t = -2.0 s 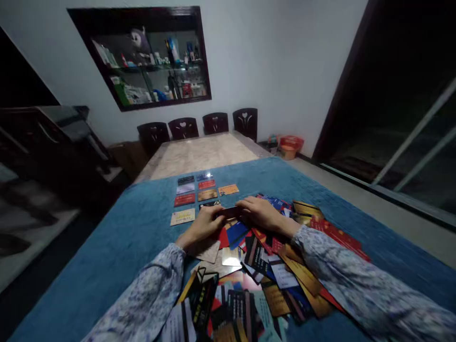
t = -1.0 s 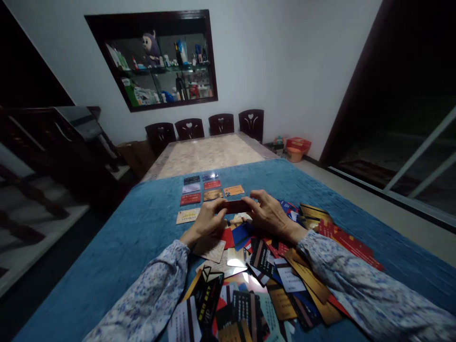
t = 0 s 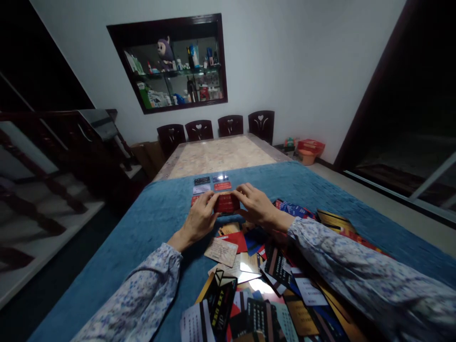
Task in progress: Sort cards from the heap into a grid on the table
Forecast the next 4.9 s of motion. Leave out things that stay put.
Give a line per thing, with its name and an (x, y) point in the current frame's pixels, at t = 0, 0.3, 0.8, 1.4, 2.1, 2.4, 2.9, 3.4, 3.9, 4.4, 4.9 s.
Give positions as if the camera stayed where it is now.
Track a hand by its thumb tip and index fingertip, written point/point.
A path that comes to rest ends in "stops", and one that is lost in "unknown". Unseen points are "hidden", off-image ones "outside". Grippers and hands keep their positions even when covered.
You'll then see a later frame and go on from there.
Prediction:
dark red card with lines of text: (227, 203) (212, 200) (200, 197) stops
left hand: (216, 211)/(222, 194) (202, 210)/(208, 194) (194, 205)/(198, 194) (195, 207)/(198, 199) (194, 207)/(197, 203) (194, 207)/(198, 202) (194, 208)/(200, 196) (202, 218)/(209, 206) (207, 244)/(217, 229) (209, 264)/(222, 245) (213, 263)/(221, 252)
right hand: (235, 208)/(231, 196) (222, 207)/(217, 195) (209, 204)/(208, 195) (210, 205)/(208, 199) (211, 203)/(208, 201) (211, 203)/(208, 200) (210, 202)/(207, 195) (227, 213)/(218, 205) (231, 241)/(226, 234) (238, 267)/(228, 256) (232, 262)/(230, 255)

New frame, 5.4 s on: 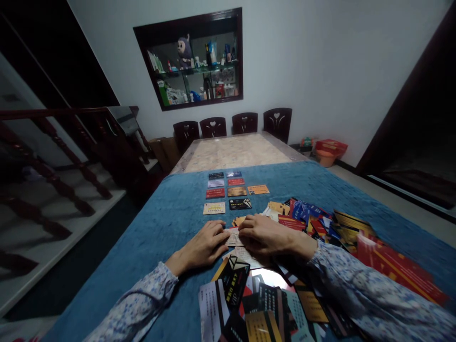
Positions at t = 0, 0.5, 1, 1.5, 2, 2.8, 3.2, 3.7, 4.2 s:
cream card: (234, 237) (235, 234) (233, 229) (232, 227) (232, 226) (217, 218) (218, 221) (216, 225) (214, 224)
left hand: (227, 246)/(231, 241) (224, 241)/(231, 241) (222, 233)/(231, 232) (219, 231)/(227, 232) (220, 232)/(228, 232) (209, 221)/(214, 219) (211, 222)/(214, 223) (204, 227)/(208, 227) (204, 226)/(207, 225)
right hand: (246, 245)/(244, 243) (246, 239)/(248, 242) (242, 229)/(245, 233) (247, 226)/(240, 226) (243, 224)/(243, 226) (223, 216)/(226, 217) (218, 222)/(222, 221) (229, 222)/(225, 222) (228, 222)/(220, 217)

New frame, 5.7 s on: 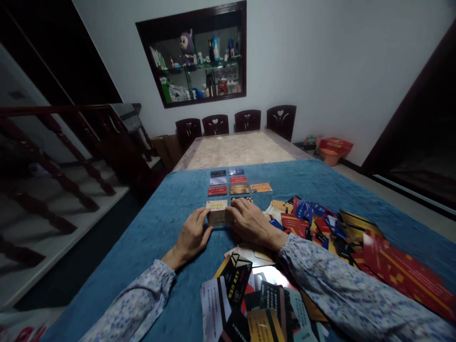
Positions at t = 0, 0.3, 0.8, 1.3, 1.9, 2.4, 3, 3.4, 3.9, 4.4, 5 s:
cream card: (218, 218) (219, 214) (215, 205) stops
bright red card: (243, 233) (243, 233) (243, 233) (243, 233) (243, 233) (243, 233) (243, 233) (243, 233) (243, 233) (242, 240) (242, 245)
left hand: (209, 225)/(212, 210) (207, 222)/(212, 205) (205, 212)/(212, 200) (208, 212)/(214, 204) (208, 214)/(214, 204) (208, 213)/(213, 205) (211, 211)/(215, 207) (225, 223)/(229, 219) (237, 240)/(236, 229) (229, 225)/(226, 228) (223, 217)/(222, 224)
right hand: (232, 217)/(227, 212) (231, 215)/(226, 209) (226, 214)/(226, 205) (226, 213)/(227, 206) (226, 213)/(226, 208) (226, 212)/(226, 208) (227, 209)/(225, 202) (244, 216)/(242, 214) (248, 223)/(245, 223) (250, 224)/(239, 223) (247, 234)/(233, 237)

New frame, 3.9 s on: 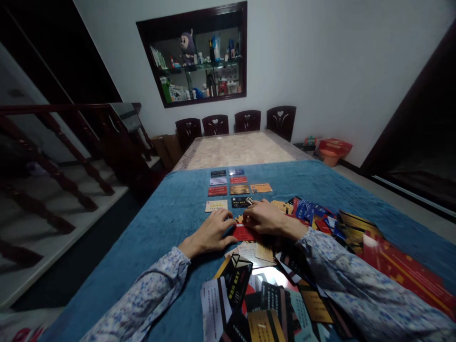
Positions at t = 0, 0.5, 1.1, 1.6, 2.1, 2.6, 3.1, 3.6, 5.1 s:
bright red card: (243, 234) (242, 241) (242, 245) (231, 233) (228, 235) (228, 234) (227, 230) (225, 226) (224, 225)
left hand: (238, 241)/(237, 229) (230, 226)/(226, 229) (224, 217)/(222, 224) (235, 237)/(226, 236) (229, 241)/(227, 236) (223, 245)/(221, 241) (220, 235)/(220, 241) (215, 228)/(220, 233) (215, 229)/(223, 229)
right hand: (249, 223)/(246, 223) (251, 225)/(239, 223) (247, 235)/(233, 238) (239, 234)/(234, 232) (237, 237)/(230, 229) (237, 238)/(233, 231) (236, 230)/(233, 231) (237, 223)/(233, 223) (238, 223)/(231, 222)

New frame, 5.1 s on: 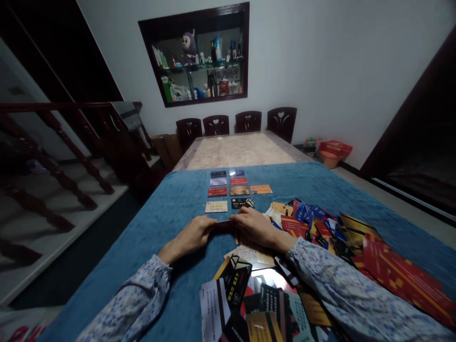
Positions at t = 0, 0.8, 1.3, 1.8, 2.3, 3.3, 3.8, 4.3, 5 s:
bright red card: (224, 226) (224, 222) (224, 219) (226, 215) (228, 214) (252, 180) (255, 176) stops
left hand: (214, 229)/(222, 230) (211, 227)/(221, 223) (210, 223)/(222, 220) (215, 220)/(223, 205) (219, 219)/(223, 207) (244, 188)/(245, 179) (251, 182)/(250, 176) (252, 183)/(250, 180) (251, 183)/(251, 181)
right hand: (237, 224)/(231, 223) (235, 222)/(227, 214) (236, 217)/(230, 212) (238, 215)/(233, 210) (239, 212)/(234, 206) (261, 184)/(256, 178) (265, 180)/(262, 178) stops

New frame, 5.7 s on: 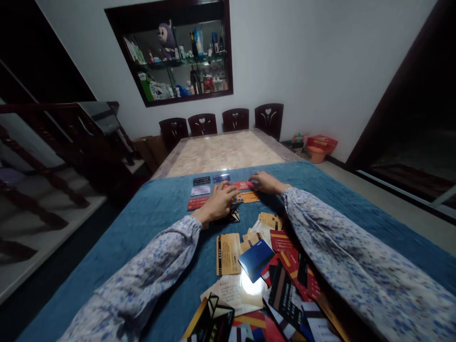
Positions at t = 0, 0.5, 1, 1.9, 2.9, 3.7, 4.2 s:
gold card with striped band: (229, 254) (229, 254) (224, 257) (205, 268) (205, 263) (205, 252) (206, 250)
left hand: (231, 202)/(242, 194) (221, 246)/(237, 236) (212, 268)/(228, 250) (202, 286)/(206, 264) (192, 265)/(199, 266) (187, 262)/(203, 248) (187, 258)/(197, 255)
right hand: (252, 186)/(248, 182) (249, 208)/(244, 209) (232, 246)/(235, 249) (206, 287)/(215, 264) (220, 264)/(213, 264) (225, 257)/(212, 253) (222, 253)/(210, 248)

